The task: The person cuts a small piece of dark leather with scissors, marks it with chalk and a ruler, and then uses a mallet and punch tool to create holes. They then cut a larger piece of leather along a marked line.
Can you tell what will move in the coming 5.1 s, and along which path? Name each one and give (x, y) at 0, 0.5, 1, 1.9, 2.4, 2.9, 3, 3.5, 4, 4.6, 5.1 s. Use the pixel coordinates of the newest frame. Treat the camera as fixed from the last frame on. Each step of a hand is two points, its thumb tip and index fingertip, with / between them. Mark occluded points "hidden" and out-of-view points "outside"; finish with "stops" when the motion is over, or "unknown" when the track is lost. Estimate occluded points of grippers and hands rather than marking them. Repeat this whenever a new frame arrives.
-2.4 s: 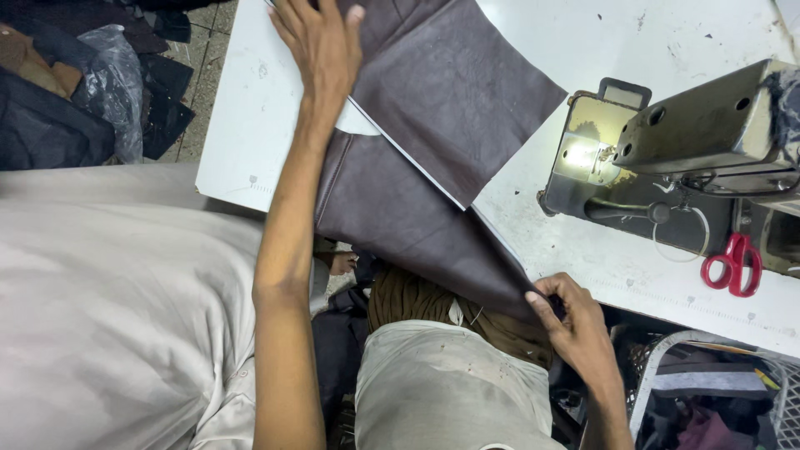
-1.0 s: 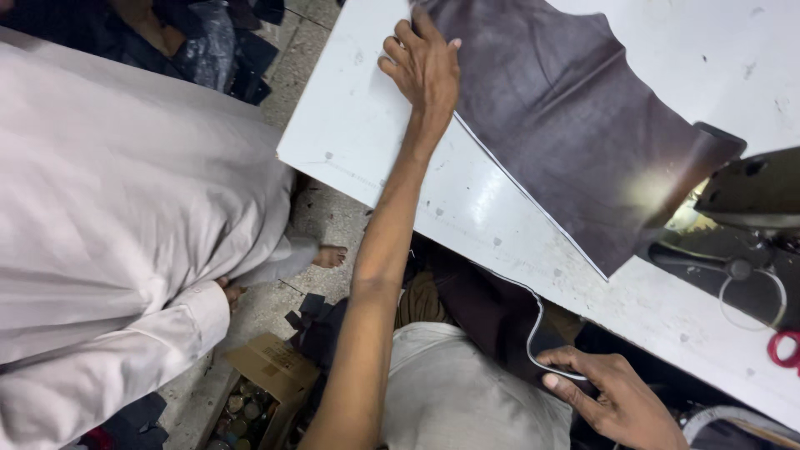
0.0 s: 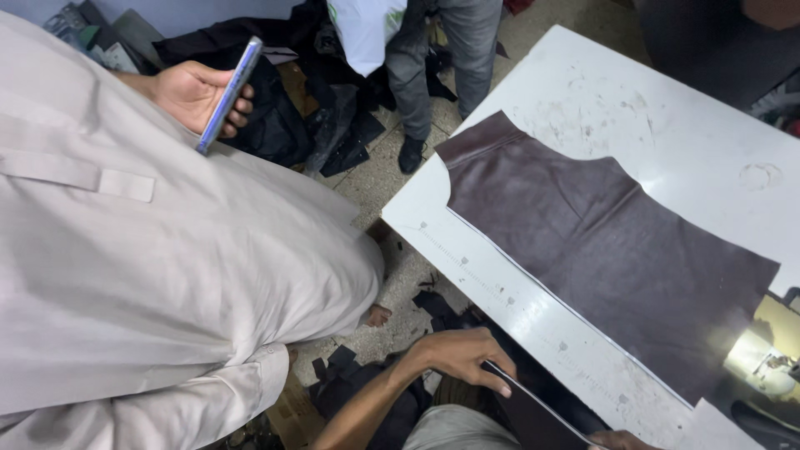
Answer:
dark brown leather panel with white edge: (535, 421) (479, 374) (502, 340) (530, 318) (536, 312) (564, 299) (570, 297) (571, 301) (534, 313) (534, 315) (516, 306)
left hand: (503, 398)/(510, 388) (431, 325)/(436, 319) (443, 234)/(446, 229) (445, 215)/(440, 199) (453, 216)/(448, 193) (461, 209)/(462, 187) (459, 208)/(462, 187) (459, 209)/(461, 185) (451, 216)/(448, 185) (444, 212)/(444, 197) (445, 233)/(445, 207)

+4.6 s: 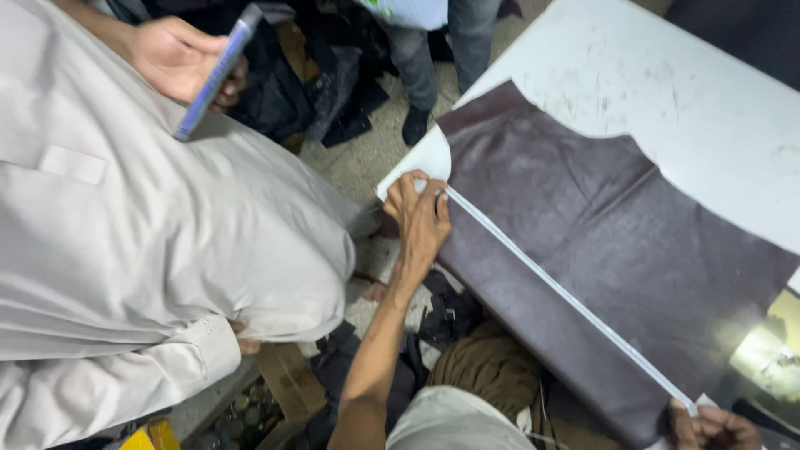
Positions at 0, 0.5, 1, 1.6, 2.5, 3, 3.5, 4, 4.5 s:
dark brown leather panel with white edge: (544, 319) (523, 310) (573, 278) (545, 304) (503, 322) (486, 310) (487, 299) stops
red-handled scissors: outside outside outside outside hidden hidden hidden (421, 273) (412, 262)
left hand: (446, 204)/(445, 187) (447, 227)/(446, 199) (476, 211)/(472, 189) (466, 222)/(461, 198) (461, 243)/(455, 212) (464, 246)/(459, 213) (468, 244)/(458, 211) (457, 240)/(450, 207) (430, 270)/(409, 261)
right hand: (676, 406)/(705, 418) (641, 326)/(665, 332) (702, 381)/(729, 393) (682, 414)/(699, 433) outside unknown

